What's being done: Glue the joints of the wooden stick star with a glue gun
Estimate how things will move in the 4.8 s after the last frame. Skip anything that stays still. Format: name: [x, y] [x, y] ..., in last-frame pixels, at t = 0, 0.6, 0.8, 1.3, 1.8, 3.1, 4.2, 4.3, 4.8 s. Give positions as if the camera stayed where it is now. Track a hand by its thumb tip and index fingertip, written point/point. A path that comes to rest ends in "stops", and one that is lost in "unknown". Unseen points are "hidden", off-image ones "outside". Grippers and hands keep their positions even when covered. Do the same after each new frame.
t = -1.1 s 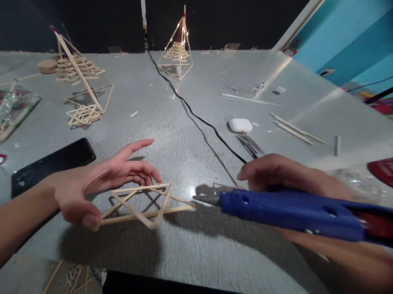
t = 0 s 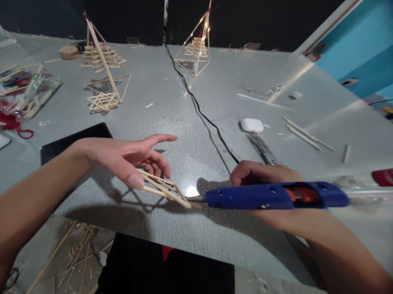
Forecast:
wooden stick star: [163, 188] [168, 190] [169, 189] [170, 188] [169, 189] [168, 187] [167, 139] [165, 136] [170, 147]
blue hot glue gun: [270, 197] [278, 200] [278, 201] [276, 201] [275, 201] [272, 207] [348, 176] [318, 164] [277, 187]
left hand: [133, 194]/[180, 140] [140, 191]/[178, 138] [136, 190]/[178, 139] [140, 187]/[176, 141] [139, 185]/[177, 141] [143, 184]/[177, 142] [126, 116]/[167, 128] [122, 113]/[167, 128] [126, 145]/[163, 122]
right hand: [230, 196]/[240, 196] [234, 197]/[240, 196] [233, 197]/[241, 197] [237, 196]/[241, 195] [239, 196]/[240, 195] [232, 202]/[238, 195] [257, 155]/[263, 154] [254, 152]/[262, 152] [237, 178]/[239, 164]

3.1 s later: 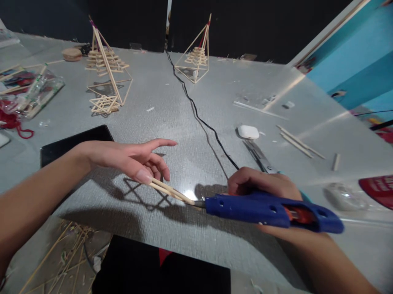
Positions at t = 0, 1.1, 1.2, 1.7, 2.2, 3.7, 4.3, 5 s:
wooden stick star: [168, 190] [168, 143] [167, 140] [171, 151] [169, 141] [172, 168] [177, 177] [177, 177]
blue hot glue gun: [268, 212] [337, 183] [310, 171] [272, 193] [283, 168] [225, 198] [219, 204] [217, 207]
left hand: [145, 186]/[177, 146] [131, 120]/[168, 132] [127, 117]/[168, 132] [132, 148]/[165, 127] [129, 128]/[168, 133] [173, 197]/[165, 123] [182, 216]/[168, 124] [183, 221]/[169, 124]
right hand: [230, 206]/[236, 199] [254, 162]/[259, 160] [251, 159]/[258, 158] [235, 183]/[237, 169] [226, 166]/[225, 165] [223, 170]/[221, 171] [218, 178]/[213, 178] [216, 179]/[214, 183]

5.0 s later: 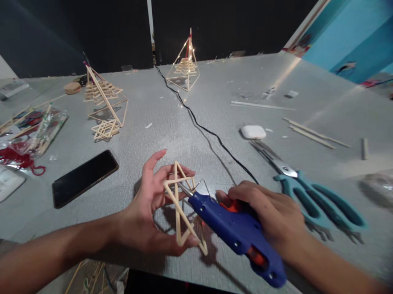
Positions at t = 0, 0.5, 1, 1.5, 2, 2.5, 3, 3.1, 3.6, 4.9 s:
wooden stick star: [184, 206] [184, 204] [184, 205] [184, 206] [184, 205] [187, 202] [189, 202] [189, 202] [188, 200] [186, 197]
blue hot glue gun: [235, 233] [235, 231] [237, 230] [239, 231] [252, 235] [269, 226] [268, 225] [268, 225] [271, 224] [260, 214]
left hand: [200, 256]/[168, 149] [199, 251]/[166, 148] [196, 249]/[166, 152] [196, 253]/[166, 150] [193, 255]/[162, 150] [193, 253]/[172, 150] [193, 248]/[169, 149] [192, 248]/[168, 149] [192, 243]/[165, 148] [194, 236]/[162, 149]
right hand: [228, 199]/[227, 203] [228, 195]/[234, 204] [234, 197]/[233, 208] [233, 197]/[234, 208] [236, 198]/[239, 206] [227, 195]/[241, 206] [225, 195]/[238, 206] [227, 194]/[241, 206] [232, 202]/[240, 208] [229, 208]/[227, 202]

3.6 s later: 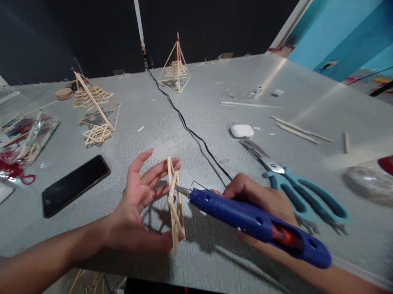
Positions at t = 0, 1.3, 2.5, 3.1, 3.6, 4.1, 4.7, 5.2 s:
wooden stick star: [176, 203] [173, 200] [171, 195] [175, 201] [172, 200] [172, 198] [171, 198] [158, 187]
blue hot glue gun: [255, 222] [247, 213] hidden [240, 195] [247, 193] [245, 192] [238, 191] [259, 173]
left hand: [181, 247]/[151, 152] [183, 239]/[148, 153] [179, 225]/[147, 155] [176, 235]/[148, 150] [177, 234]/[148, 148] [179, 232]/[146, 148] [177, 234]/[149, 150] [148, 191]/[159, 153]
right hand: [218, 203]/[228, 208] [218, 208]/[216, 203] unknown

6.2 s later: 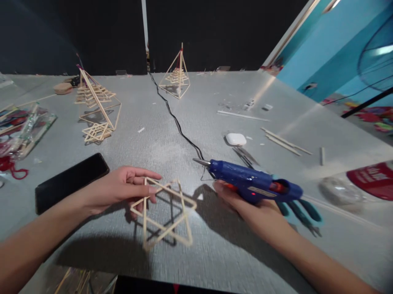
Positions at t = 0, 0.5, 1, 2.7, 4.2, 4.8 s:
wooden stick star: [163, 210] [175, 185] [174, 188] [185, 182] [184, 178] [164, 172]
blue hot glue gun: [253, 183] [253, 173] [254, 174] [255, 241] hidden [235, 186]
left hand: [161, 191]/[162, 180] [159, 177]/[169, 177] [157, 176]/[169, 177] [173, 187]/[166, 174] [172, 194]/[178, 192] [168, 186]/[166, 191]
right hand: [211, 186]/[220, 194] [213, 176]/[216, 186] [213, 177]/[215, 186] [223, 203]/[229, 200] unknown

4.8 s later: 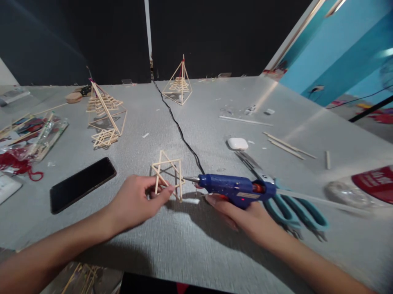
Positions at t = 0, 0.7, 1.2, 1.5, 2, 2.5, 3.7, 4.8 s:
wooden stick star: [168, 175] [169, 174] [189, 185] [191, 186] [193, 187] [191, 186] [189, 184] [189, 183]
blue hot glue gun: [236, 189] [231, 188] [228, 201] [226, 204] [226, 205] [227, 206] stops
left hand: [173, 188]/[170, 193] [168, 181]/[167, 182] [173, 196]/[186, 186] [174, 199]/[187, 184] [175, 200]/[188, 188] [175, 199]/[187, 194] [174, 197]/[185, 186] [173, 196]/[185, 182]
right hand: [203, 196]/[218, 216] [203, 194]/[203, 203] [204, 210]/[204, 213] [204, 212]/[213, 219] [204, 213]/[208, 217] [204, 212]/[192, 204] [209, 210]/[197, 215] [208, 209]/[200, 218]

